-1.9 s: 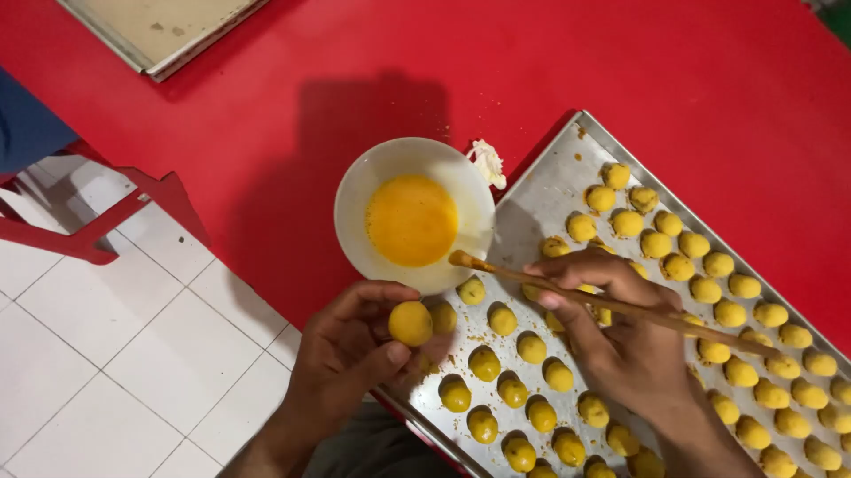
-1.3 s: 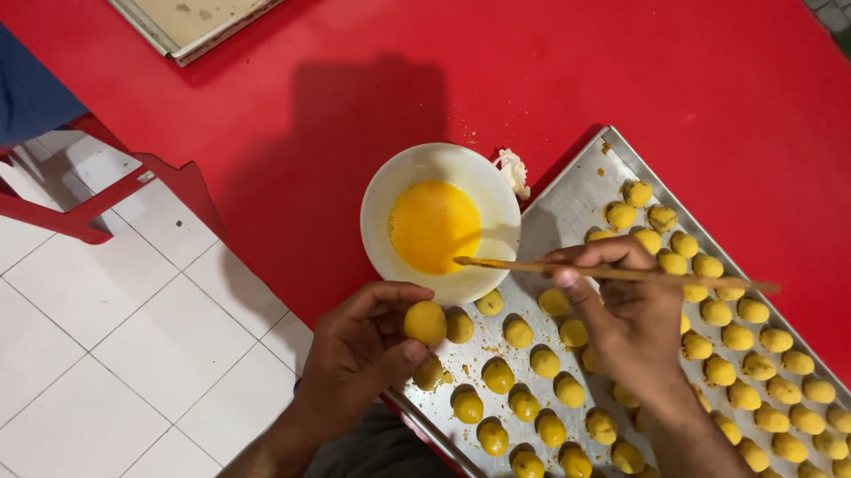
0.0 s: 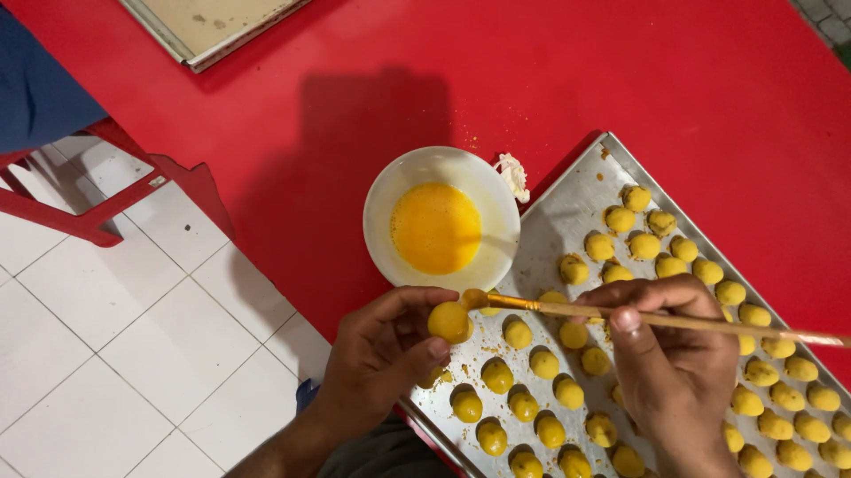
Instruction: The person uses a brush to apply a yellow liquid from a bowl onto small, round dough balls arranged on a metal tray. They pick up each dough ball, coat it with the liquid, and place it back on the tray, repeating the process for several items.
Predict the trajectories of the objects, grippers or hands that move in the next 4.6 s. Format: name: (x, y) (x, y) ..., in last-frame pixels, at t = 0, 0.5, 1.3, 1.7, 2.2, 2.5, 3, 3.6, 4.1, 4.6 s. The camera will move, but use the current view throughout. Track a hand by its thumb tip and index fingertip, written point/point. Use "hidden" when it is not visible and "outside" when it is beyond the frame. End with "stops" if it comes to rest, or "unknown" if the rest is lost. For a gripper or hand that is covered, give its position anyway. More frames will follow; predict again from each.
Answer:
long wooden brush: (649, 319) (658, 388) (673, 378) (665, 369) (671, 388) (677, 375) (672, 374) (675, 375) (671, 372) (669, 382)
left hand: (448, 344)/(455, 299) (458, 348)/(456, 305) (446, 347)/(456, 303) (444, 346)/(450, 291) (443, 350)/(454, 311) (441, 348)/(467, 312) (432, 323)/(446, 300) (453, 355)/(465, 304) (447, 360)/(468, 307) (429, 328)/(438, 302)
right hand: (618, 311)/(633, 308) (597, 381)/(622, 368) (629, 369)/(654, 364) (628, 361)/(654, 358) (633, 384)/(656, 373) (642, 368)/(672, 360) (638, 371)/(669, 360) (637, 370)/(664, 361) (633, 367)/(657, 359) (633, 377)/(660, 370)

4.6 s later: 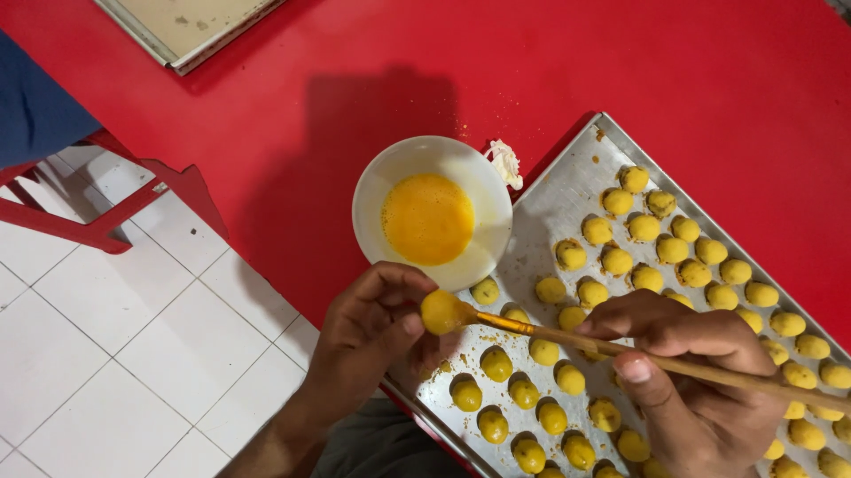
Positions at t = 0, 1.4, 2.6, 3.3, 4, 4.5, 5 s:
long wooden brush: (664, 364) (649, 418) (661, 403) (665, 376) (667, 395) (689, 379) (685, 382)
yellow dough ball: (441, 312) (444, 318) (448, 322) (451, 314) (451, 321) (459, 336) (454, 324)
left hand: (421, 319)/(430, 293) (445, 342)/(449, 290) (431, 334)/(438, 305) (432, 324)/(440, 296) (458, 353)/(450, 300) (458, 365)/(463, 315) (446, 345)/(438, 301)
right hand: (627, 360)/(654, 352) (616, 417)/(638, 403) (638, 410)/(661, 393) (652, 376)/(678, 367) (644, 398)/(675, 382) (661, 375)/(692, 367) (662, 381)/(690, 369)

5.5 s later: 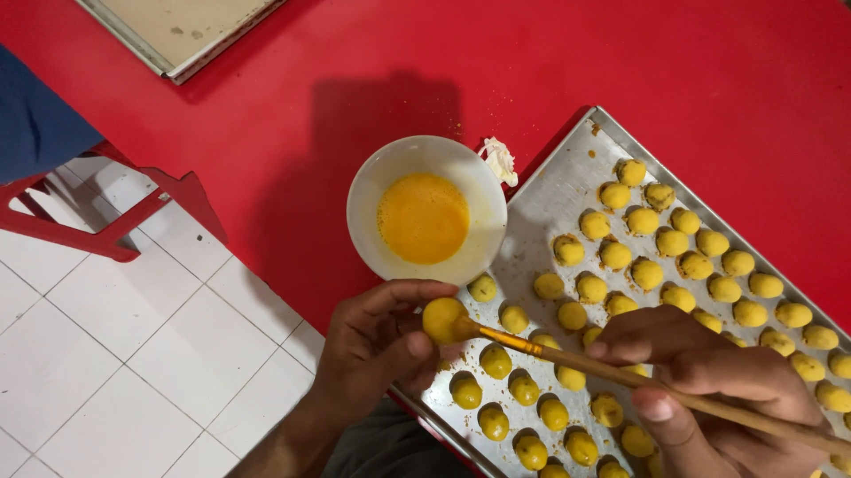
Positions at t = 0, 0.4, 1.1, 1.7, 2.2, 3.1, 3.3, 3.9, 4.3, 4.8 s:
long wooden brush: (668, 393) (672, 386) (677, 377) (669, 377) (671, 384) (676, 380) (678, 380) (667, 407) (664, 421) (690, 386)
yellow dough ball: (444, 320) (446, 336) (446, 323) (444, 325) (447, 320) (451, 352) (450, 353) (451, 315) (447, 331) (451, 348)
left hand: (431, 340)/(454, 291) (447, 363)/(456, 313) (441, 351)/(429, 307) (427, 337)/(424, 298) (428, 330)/(441, 299) (440, 373)/(445, 328) (432, 373)/(446, 332) (429, 327)/(438, 297) (455, 360)/(453, 309) (454, 381)/(459, 323)
right hand: (646, 395)/(677, 381) (652, 389)/(681, 375) (656, 382)/(689, 368) (651, 380)/(680, 365) (651, 385)/(681, 371) (659, 380)/(687, 368) (661, 381)/(689, 368) (652, 411)/(678, 394) (653, 427)/(678, 405) (668, 389)/(695, 373)

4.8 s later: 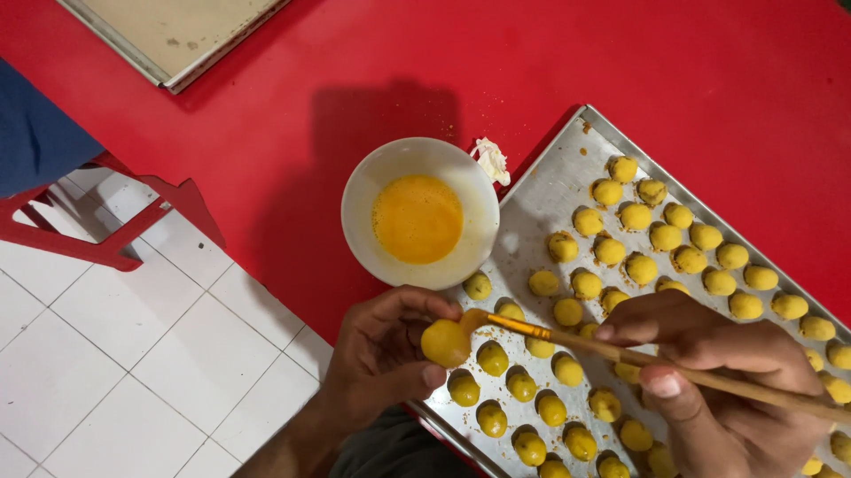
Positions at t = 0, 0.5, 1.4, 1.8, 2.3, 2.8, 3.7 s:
long wooden brush: (675, 372) (649, 406) (659, 392) (648, 413) (649, 419) (669, 401) outside
yellow dough ball: (444, 343) (448, 324) (434, 324) (440, 316) (438, 333) (447, 343) outside
left hand: (447, 374)/(452, 318) (456, 348)/(452, 299) (439, 353)/(435, 294) (430, 341)/(427, 297) (441, 366)/(447, 307) (448, 374)/(461, 312) outside
right hand: (654, 375)/(680, 359) (636, 416)/(662, 390) (641, 395)/(669, 380) (632, 420)/(661, 395) (637, 428)/(667, 409) (658, 420)/(687, 392) outside

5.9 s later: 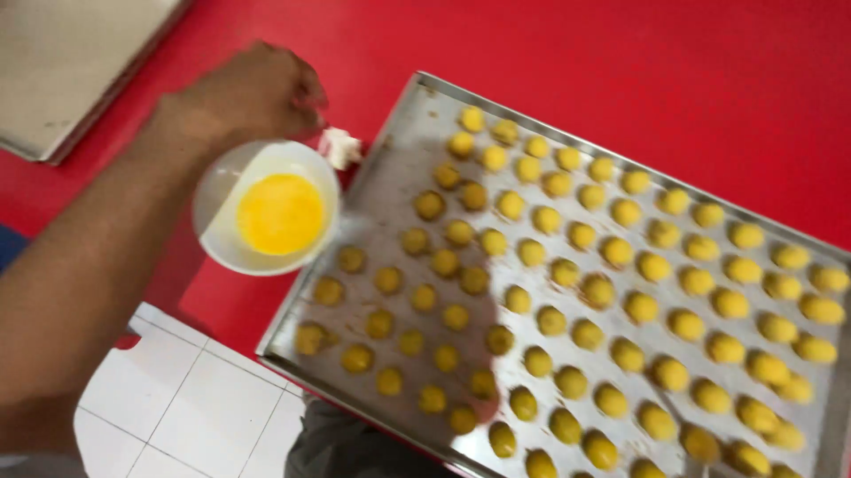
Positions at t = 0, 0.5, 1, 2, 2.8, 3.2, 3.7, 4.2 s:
long wooden brush: hidden hidden hidden (385, 26) (417, 3) outside (434, 4) outside
crumpled white tissue: (340, 147) (353, 154) (343, 129) (353, 72) (371, 58) (372, 60) (374, 51) (383, 59)
left hand: (319, 124)/(322, 106) (335, 150)/(334, 141) (329, 104)/(330, 107) (329, 49)/(313, 57) (356, 40)/(350, 12) (348, 38)/(331, 32) outside/(326, 7) (359, 58)/(357, 34)

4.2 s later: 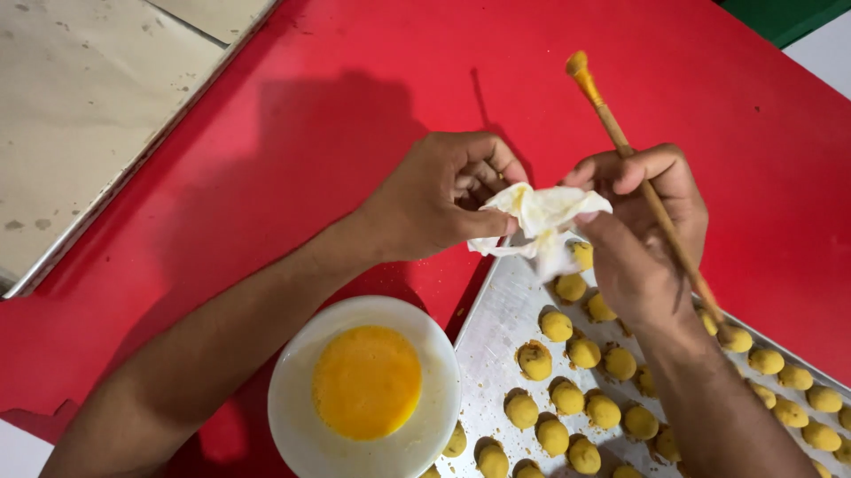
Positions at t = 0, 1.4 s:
long wooden brush: (646, 189) (600, 203)
crumpled white tissue: (540, 224) (498, 239)
left hand: (516, 226)/(521, 198) (505, 205)/(505, 219)
right hand: (569, 215)/(621, 190) (527, 215)/(573, 218)

